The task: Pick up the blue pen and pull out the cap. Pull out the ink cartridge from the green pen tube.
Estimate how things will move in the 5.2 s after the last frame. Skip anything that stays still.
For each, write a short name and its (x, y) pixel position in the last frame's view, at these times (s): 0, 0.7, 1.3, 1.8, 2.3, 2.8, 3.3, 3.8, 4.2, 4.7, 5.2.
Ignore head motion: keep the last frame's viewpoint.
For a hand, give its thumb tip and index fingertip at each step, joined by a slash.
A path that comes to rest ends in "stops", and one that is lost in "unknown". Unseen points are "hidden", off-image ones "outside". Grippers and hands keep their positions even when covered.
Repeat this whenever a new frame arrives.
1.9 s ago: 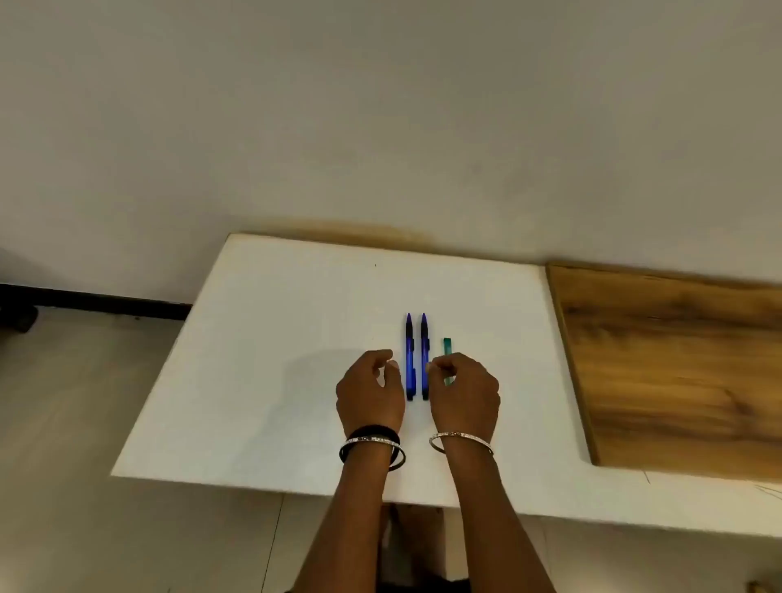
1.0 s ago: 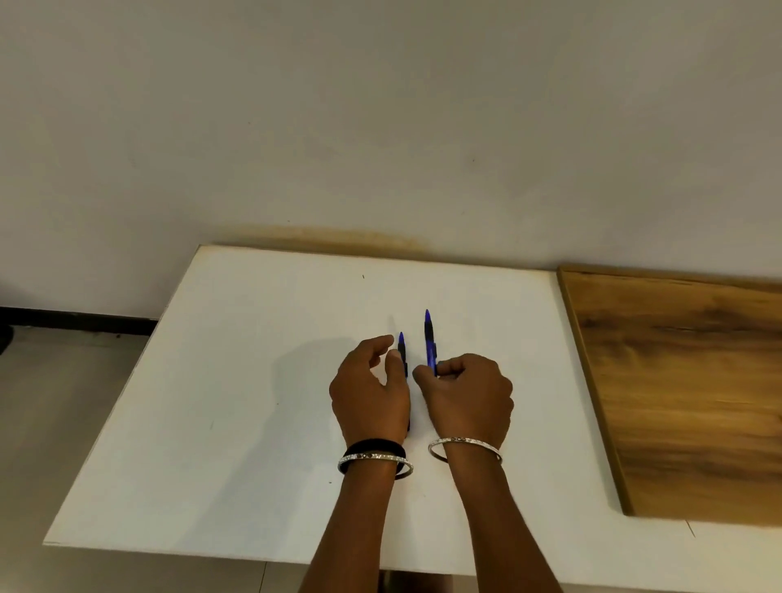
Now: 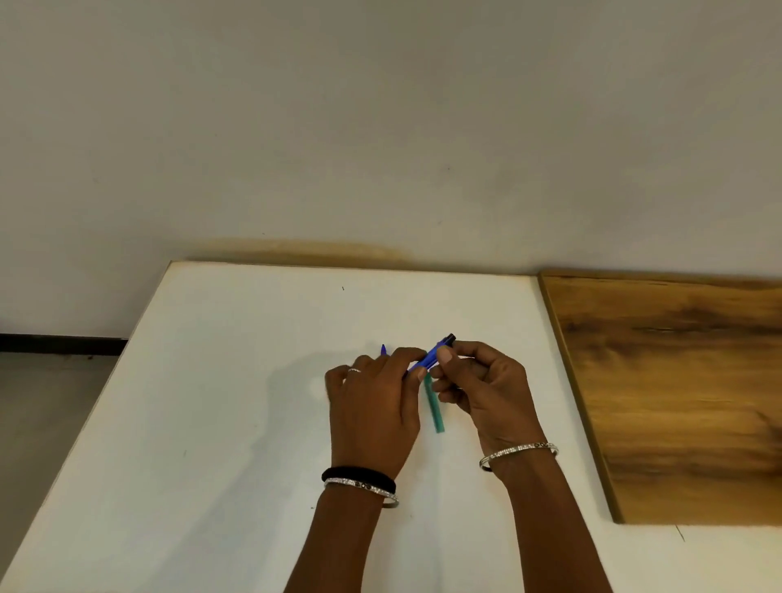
blue mechanical pencil: (415, 368) (424, 384) (422, 389) (416, 383) (424, 384) (412, 374) (399, 365) (393, 365) (388, 360) (393, 363) (396, 368)
translucent green tube: (434, 403) (434, 403) (434, 403) (434, 403) (434, 403) (434, 403) (434, 403) (433, 398) (421, 372) (414, 382) (426, 374)
small green cap: (428, 377) (428, 377) (428, 377) (428, 377) (428, 377) (428, 377) (428, 377) (426, 376) (418, 345) (418, 353) (432, 362)
small black end cap: (450, 339) (468, 366) hidden hidden hidden (470, 392) stops
tiny gray eraser: hidden hidden (459, 361) (450, 356) (459, 366) (468, 377) (477, 389) hidden hidden hidden hidden
left hand: (419, 366)/(420, 352) (447, 374)/(444, 367) (439, 376)/(437, 378) (432, 370)/(427, 369) (440, 374)/(439, 371) (425, 358)/(425, 362) (404, 349)/(410, 355) (404, 347)/(403, 352) (410, 352)/(404, 356) (416, 358)/(414, 366) (428, 368)/(425, 369)
right hand: (443, 352)/(439, 349) (473, 360)/(464, 357) (481, 373)/(483, 372) (464, 375)/(477, 366) (464, 358)/(462, 357) (488, 378)/(485, 375) (492, 363)/(493, 359) (424, 391)/(444, 394) (413, 368)/(424, 374) (428, 347)/(427, 343) (446, 348)/(441, 355)

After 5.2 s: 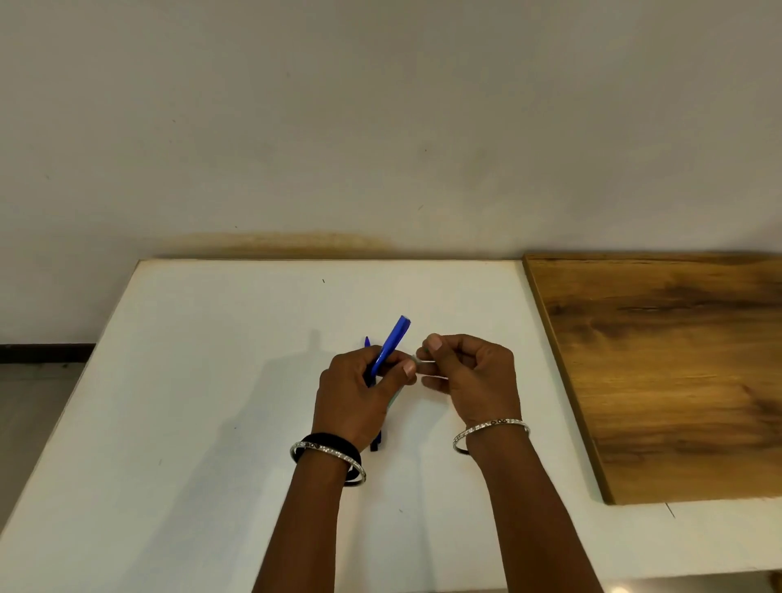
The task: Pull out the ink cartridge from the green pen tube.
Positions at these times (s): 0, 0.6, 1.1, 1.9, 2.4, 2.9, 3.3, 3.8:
blue mechanical pencil: (379, 361) (370, 360) (375, 362) (361, 346) (366, 342) (359, 340) (371, 357) (380, 372)
translucent green tube: (409, 366) (399, 363) (404, 368) (404, 349) (403, 345) (399, 342) (409, 358) (419, 368)
small green cap: (416, 353) (432, 363) (429, 374) hidden hidden hidden (430, 374) (430, 374)
left hand: (411, 360)/(409, 361) (404, 354)/(401, 358) (408, 360)/(405, 359) (406, 342)/(397, 338) (397, 340)/(393, 329) (395, 336)/(393, 329) (405, 358)/(401, 360) (413, 374)/(408, 366)
right hand: (429, 338)/(424, 345) (425, 363)/(433, 353) (425, 363)/(427, 345) (433, 351)/(426, 342) (430, 356)/(424, 346) (430, 357)/(423, 348) (442, 346)/(437, 341) (460, 327)/(457, 336)

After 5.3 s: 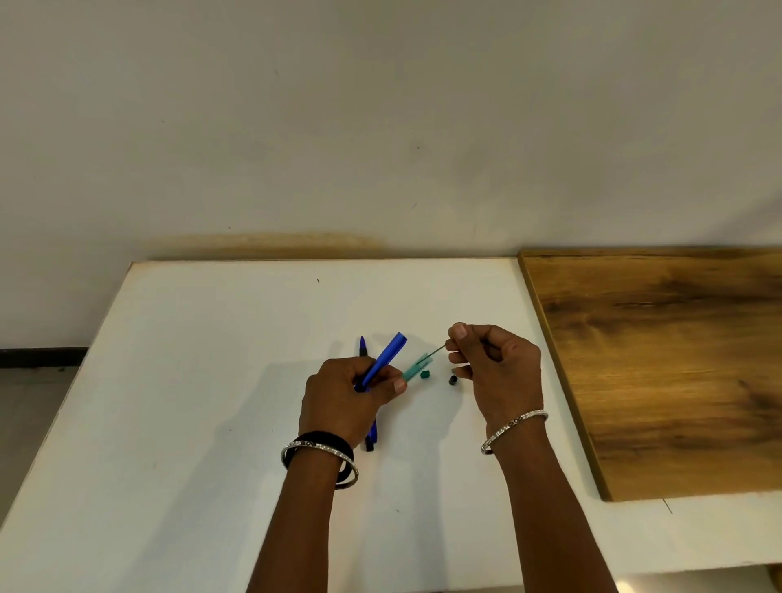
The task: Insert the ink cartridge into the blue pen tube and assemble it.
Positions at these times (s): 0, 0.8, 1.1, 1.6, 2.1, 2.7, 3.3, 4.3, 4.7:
blue mechanical pencil: (371, 373) (364, 369) (364, 369) (363, 370) (376, 376) (407, 357) stops
thin pencil lead: (435, 351) (425, 344) (427, 342) (452, 336) (452, 337) (468, 323) (469, 319) hidden hidden
left hand: (406, 378)/(400, 373) (399, 378)/(393, 369) (399, 377)/(393, 369) (395, 376)/(387, 378) (399, 377)/(386, 388) (425, 351)/(425, 357) (414, 352)/(413, 341) stops
right hand: (458, 325)/(456, 329) (439, 330)/(444, 316) (440, 331)/(445, 316) (471, 325)/(479, 312) (473, 327)/(484, 315) (489, 314)/(499, 302) (494, 308)/(503, 296) (475, 357)/(471, 347) (476, 356)/(476, 349)

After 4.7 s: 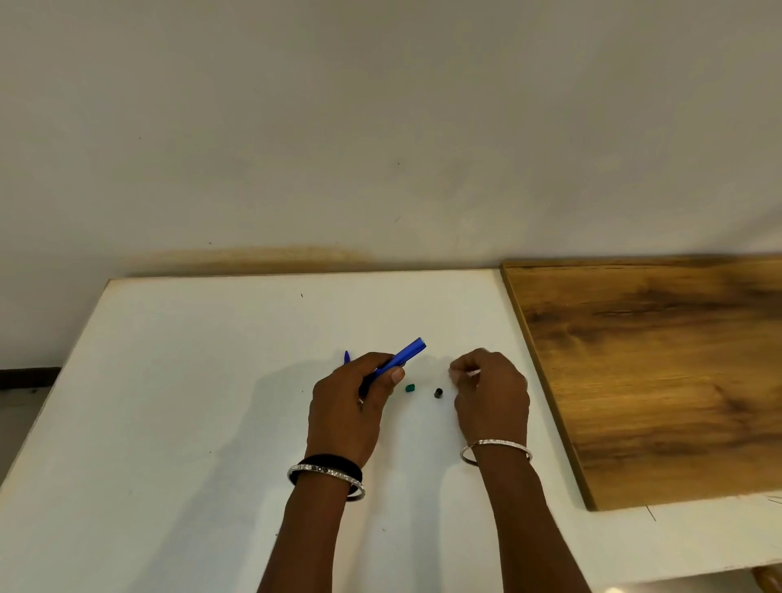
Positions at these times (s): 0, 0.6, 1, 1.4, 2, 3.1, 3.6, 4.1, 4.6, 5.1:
blue mechanical pencil: (382, 369) (384, 372) (385, 375) (393, 375) (386, 371) (389, 382) (387, 380) (444, 369) (503, 385) (503, 383)
small black end cap: (439, 393) (439, 393) (439, 393) (439, 393) (439, 393) (435, 353) (428, 352) (491, 356) (561, 360) (563, 359)
tiny gray eraser: (432, 369) (425, 345) (427, 352) (435, 353) (427, 345) (430, 356) hidden hidden hidden hidden
left hand: (397, 367)/(397, 356) (396, 369)/(393, 359) (396, 372)/(392, 360) (403, 374)/(401, 361) (399, 370)/(393, 359) (403, 378)/(399, 364) (402, 377)/(398, 366) (418, 382)/(429, 386) (440, 412)/(450, 398) (436, 409)/(447, 393)
right hand: (456, 370)/(456, 362) (433, 350)/(430, 335) (433, 355)/(428, 344) (440, 356)/(439, 343) (432, 358)/(430, 334) (440, 351)/(436, 338) (428, 356)/(425, 343) (499, 317)/(460, 338) (545, 345)/(541, 379) (542, 342)/(546, 375)

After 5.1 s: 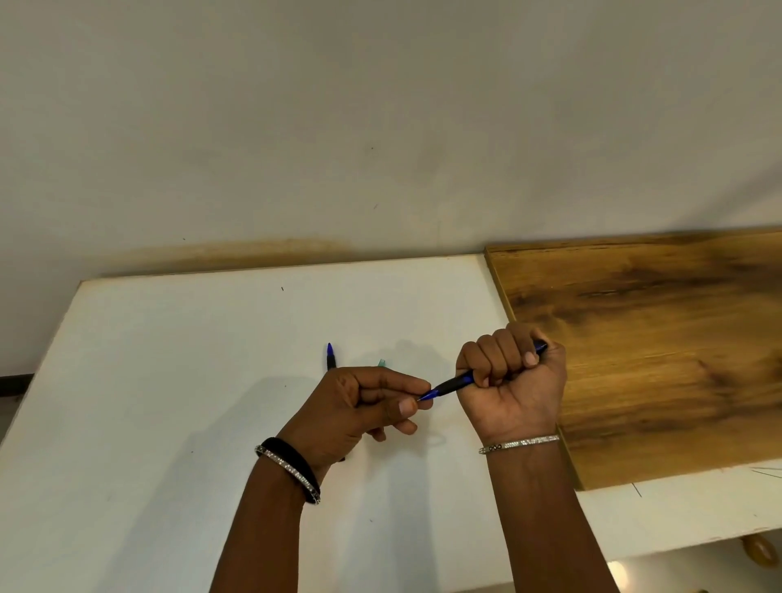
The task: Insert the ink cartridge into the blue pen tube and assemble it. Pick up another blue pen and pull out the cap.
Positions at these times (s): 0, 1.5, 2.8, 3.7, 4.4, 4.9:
blue mechanical pencil: (484, 372) (470, 340) (470, 333) (450, 331) (362, 370) (350, 393)
blue mechanical pencil: (335, 400) (335, 400) (335, 400) (335, 400) (309, 386) (298, 358)
small black end cap: (545, 345) (534, 316) (523, 301) (496, 291) hidden hidden
small black end cap: hidden (340, 456) (340, 456) (340, 456) (325, 432) (313, 412)
left hand: (414, 401)/(426, 385) (396, 367)/(413, 359) (395, 362)/(416, 356) (316, 358)/(318, 357) (318, 367)/(308, 381) (303, 337)/(297, 330)
right hand: (523, 328)/(527, 362) (528, 300)/(503, 340) (519, 297)/(486, 287) (466, 301)/(450, 304) (355, 371)/(370, 371) (326, 397)/(352, 367)

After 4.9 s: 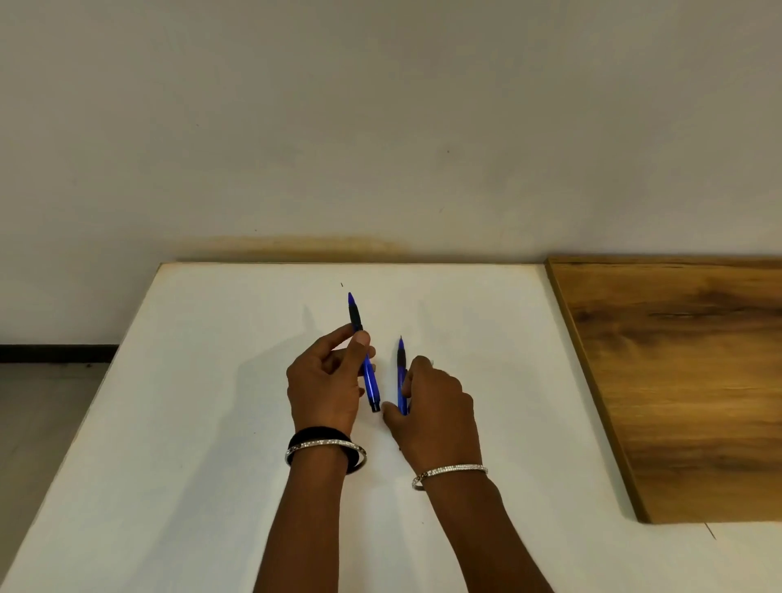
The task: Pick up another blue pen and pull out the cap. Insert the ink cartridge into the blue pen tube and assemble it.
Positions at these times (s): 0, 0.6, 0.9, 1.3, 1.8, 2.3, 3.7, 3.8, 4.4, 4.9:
blue mechanical pencil: (364, 353) (341, 347) (360, 350) (381, 357) (411, 368) (425, 376) (418, 376) (415, 374) (406, 371) (400, 373)
small black end cap: (375, 408) (399, 359) hidden hidden hidden hidden hidden hidden (494, 378) (494, 378)
tiny gray eraser: hidden hidden hidden hidden hidden (463, 355) hidden hidden hidden (496, 368)
left hand: (363, 334)/(357, 326) (343, 336)/(334, 342) (366, 340)/(356, 343) (396, 339)/(378, 323) (436, 353)/(438, 355) (444, 359)/(447, 360) (439, 359)/(438, 351) (434, 356)/(434, 350) (422, 350)/(421, 355) (426, 361)/(411, 373)
right hand: (378, 395)/(405, 368) (400, 376)/(402, 356) (412, 355)/(412, 344) (434, 349)/(431, 334) (452, 353)/(452, 343) (477, 347)/(475, 346) (461, 347)/(458, 349) (471, 341)/(466, 343) (509, 370)/(506, 366) (502, 349)/(501, 342)

